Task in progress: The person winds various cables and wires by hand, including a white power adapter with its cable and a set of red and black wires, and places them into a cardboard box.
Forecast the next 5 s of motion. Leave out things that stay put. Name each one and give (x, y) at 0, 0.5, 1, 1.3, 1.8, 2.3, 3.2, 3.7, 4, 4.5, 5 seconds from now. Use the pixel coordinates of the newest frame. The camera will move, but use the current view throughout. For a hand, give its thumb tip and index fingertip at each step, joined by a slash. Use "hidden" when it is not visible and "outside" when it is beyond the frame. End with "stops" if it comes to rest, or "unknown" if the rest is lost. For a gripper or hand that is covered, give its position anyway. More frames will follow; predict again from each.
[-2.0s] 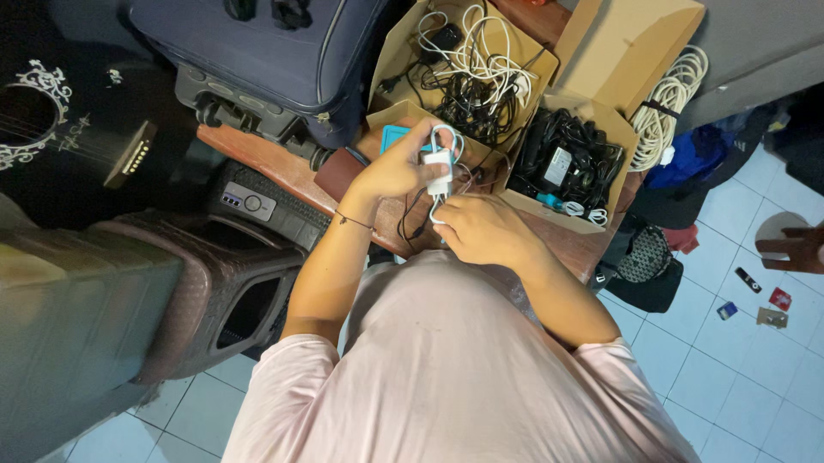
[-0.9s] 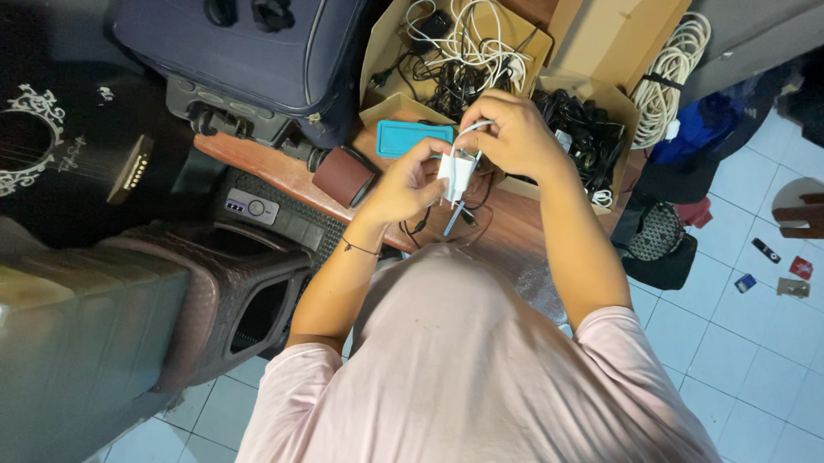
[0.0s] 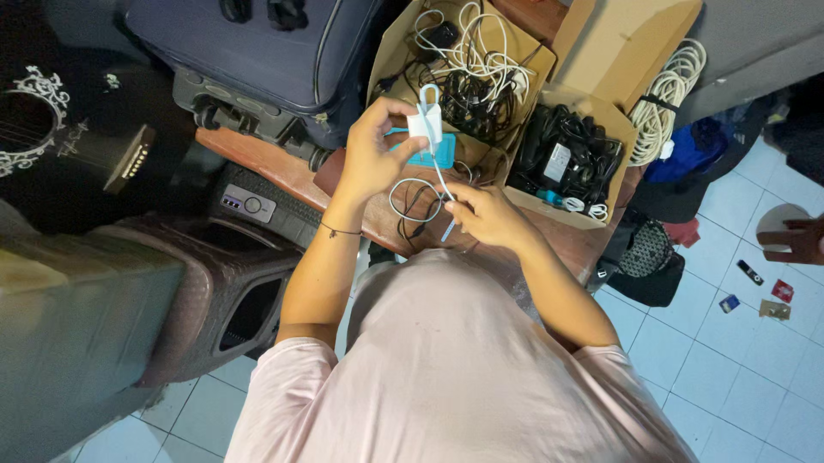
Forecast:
white charger with pale blue cable: (426, 129) (450, 147) (460, 165) (431, 126) (470, 182) (429, 128) (434, 137) (447, 149) (458, 171) (465, 180) (428, 130)
left hand: (426, 142)/(414, 114) (442, 160)/(438, 134) (449, 179)/(446, 152) (429, 141)/(414, 111) (460, 195)/(463, 172) (427, 145)/(413, 119) (431, 151)/(417, 126) (442, 163)/(434, 139) (453, 178)/(451, 154) (457, 195)/(458, 166) (425, 146)/(415, 105)
right hand: (451, 208)/(443, 194) (470, 200)/(468, 192) (480, 151)/(468, 146) (452, 211)/(441, 199) (483, 150)/(482, 143) (450, 215)/(443, 193) (455, 210)/(447, 200) (459, 187)/(455, 184) (466, 155)/(467, 142) (472, 145)/(470, 141) (444, 205)/(441, 201)

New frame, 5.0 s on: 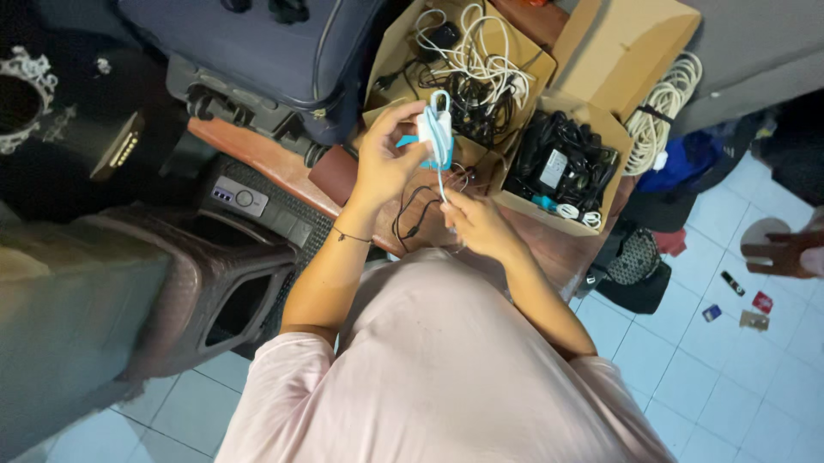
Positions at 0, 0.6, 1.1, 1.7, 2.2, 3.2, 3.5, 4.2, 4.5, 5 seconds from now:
white charger with pale blue cable: (435, 132) (463, 206) (457, 194) (424, 136) (429, 139) (453, 156) (457, 158) (464, 167) (467, 169) (460, 164)
left hand: (433, 149)/(424, 106) (453, 217)/(470, 186) (451, 214)/(459, 164) (426, 151)/(406, 107) (432, 155)/(410, 115) (457, 174)/(445, 130) (458, 176)/(450, 131) (466, 181)/(455, 144) (470, 186)/(458, 150) (467, 183)/(448, 140)
right hand: (447, 208)/(444, 203) (482, 190)/(486, 183) (470, 173)/(464, 172) (452, 202)/(442, 192) (462, 197)/(459, 187) (469, 178)/(475, 175) (468, 174)/(482, 159) (478, 183)/(495, 156) (481, 186)/(497, 159) (476, 185)/(495, 143)

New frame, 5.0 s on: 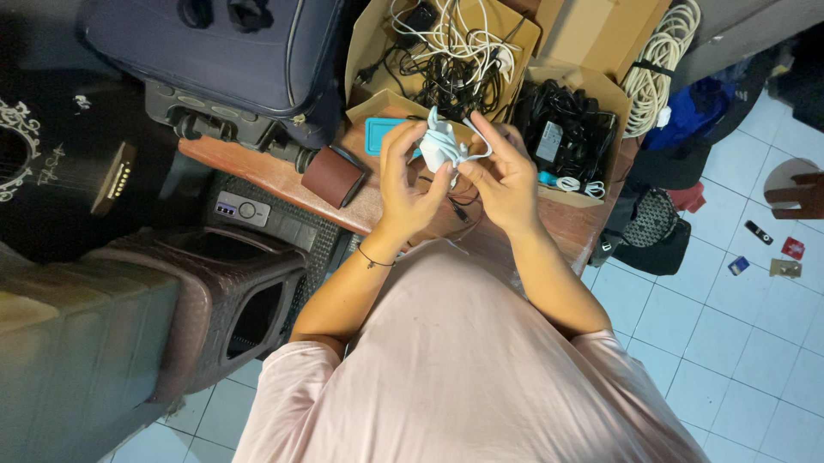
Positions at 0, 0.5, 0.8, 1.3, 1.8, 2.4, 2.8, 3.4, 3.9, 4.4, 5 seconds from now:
white charger with pale blue cable: (440, 147) (442, 146) (444, 144) (446, 143) (453, 146) (448, 138) (445, 136) (452, 134) (446, 133) (458, 136) (462, 142)
left hand: (449, 165)/(423, 123) (449, 166)/(426, 119) (450, 163)/(430, 117) (451, 159)/(435, 111) (459, 162)/(441, 140) (450, 155)/(442, 148) (444, 152)/(438, 150) (453, 158)/(447, 155) (453, 156)/(450, 156) (442, 154)/(441, 159) (452, 160)/(447, 155)
right hand: (460, 165)/(474, 120) (461, 168)/(465, 138) (464, 168)/(467, 146) (459, 160)/(460, 146) (476, 147)/(473, 142) (468, 160)/(476, 136) (459, 162)/(470, 136) (464, 148)/(472, 135) (465, 161)/(467, 144) stops

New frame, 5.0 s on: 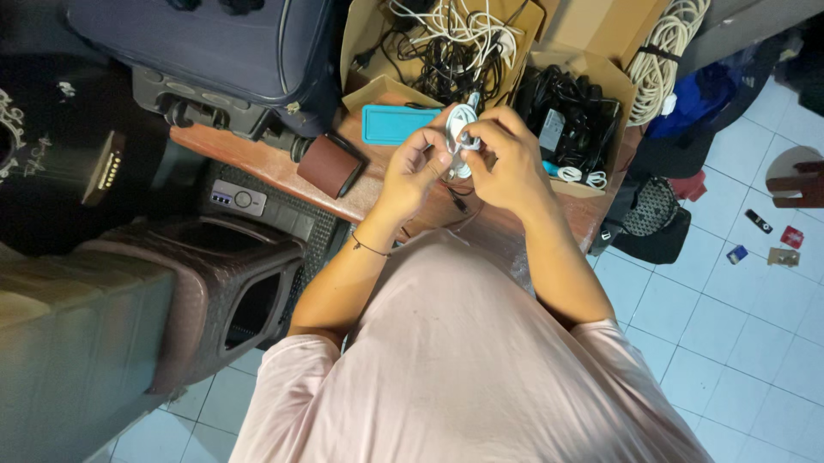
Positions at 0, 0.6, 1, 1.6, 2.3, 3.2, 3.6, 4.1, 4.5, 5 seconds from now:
left hand: (452, 152)/(447, 146) (447, 148)/(451, 148) (451, 151)/(452, 150) (456, 157)/(453, 149) (453, 151)/(454, 149) (449, 157)/(453, 158) (455, 172)/(455, 168) (468, 170)/(468, 162) (470, 180)/(473, 162) (465, 165)/(452, 151)
right hand: (466, 152)/(468, 134) (467, 151)/(469, 139) (466, 151)/(466, 138) (466, 152)/(468, 143) (466, 150)/(462, 131) (466, 156)/(467, 146) (472, 153)/(475, 147) (478, 148)/(482, 145) (489, 145)/(492, 137) (469, 152)/(472, 148)

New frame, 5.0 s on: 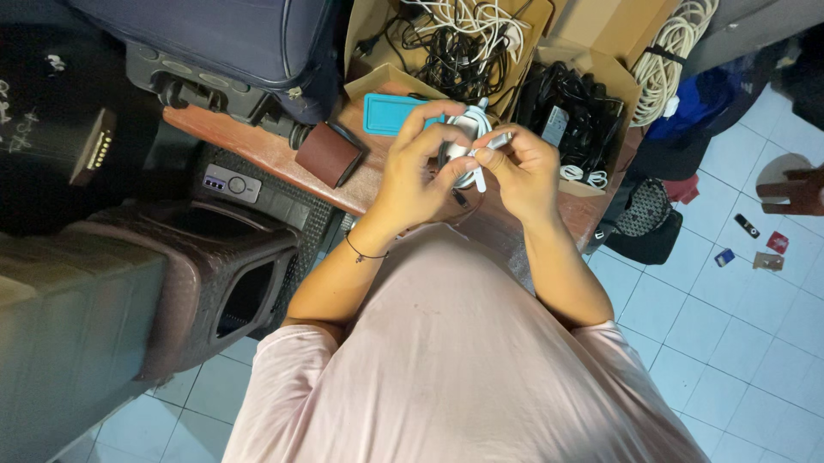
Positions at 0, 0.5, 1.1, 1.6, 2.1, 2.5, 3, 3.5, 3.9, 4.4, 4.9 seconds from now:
white charger with pale blue cable: (469, 141) (462, 143) (459, 139) (460, 148) (568, 155) (622, 74) (618, 84) (614, 93) stops
white charger with cream-white cable: (497, 26) (497, 26) (497, 26) (497, 26) (497, 26) (497, 26) (496, 27) (495, 29) (513, 33) (527, 102) (449, 160)
left hand: (476, 161)/(463, 146) (466, 165)/(460, 162) (459, 151)/(449, 122) (461, 169)/(448, 123) (453, 184)/(459, 171) (428, 189)/(432, 180) (404, 151)/(408, 142) (397, 146)/(401, 135) (398, 140)/(402, 131) (538, 122)/(535, 57) (462, 135)/(465, 144)
right hand: (479, 148)/(481, 144) (467, 170)/(465, 147) (464, 162)/(471, 118) (473, 156)/(480, 132) (580, 161)/(585, 157) (624, 85)/(626, 72) (577, 78)/(573, 68) (500, 59)/(496, 33) (531, 39)/(516, 20) (581, 13)/(578, 0) (589, 126)/(599, 101)

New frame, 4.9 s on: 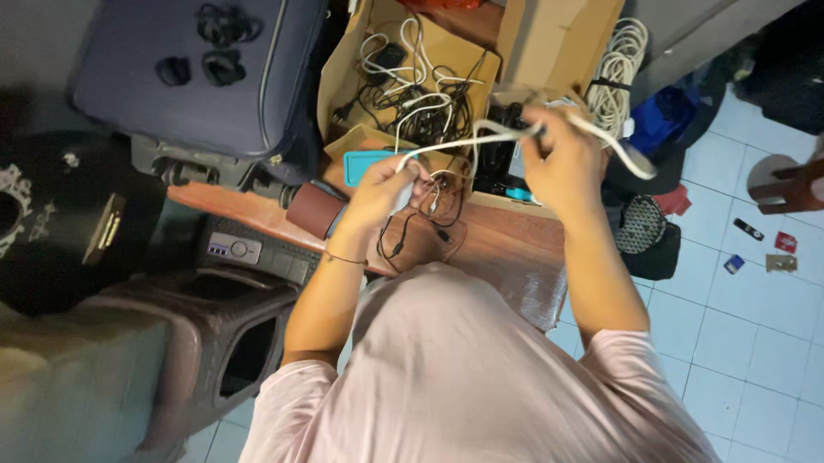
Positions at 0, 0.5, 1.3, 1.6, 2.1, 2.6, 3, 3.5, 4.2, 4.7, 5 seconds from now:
white charger with cream-white cable: (406, 189) (415, 202) (402, 160) (424, 175) (437, 203) (428, 164) (432, 158) (443, 221) (413, 156) (418, 157) (430, 186)
left hand: (416, 165)/(421, 173) (404, 168)/(431, 171) (377, 137)/(379, 129) (400, 137)/(421, 133) (426, 186)/(440, 194) (424, 161)/(424, 156) (419, 158)/(423, 150) (438, 224)/(438, 212) (414, 157)/(403, 154) (410, 161)/(408, 152) (419, 187)/(427, 171)
right hand: (525, 142)/(528, 119) (466, 187)/(475, 142) (435, 210)/(432, 206) (439, 198)/(439, 192) (463, 204)/(475, 196) (445, 207)/(444, 214) (436, 218)/(429, 224) (468, 147)/(477, 134) (457, 226)/(447, 230) (441, 203)/(439, 203) (456, 202)/(452, 190)

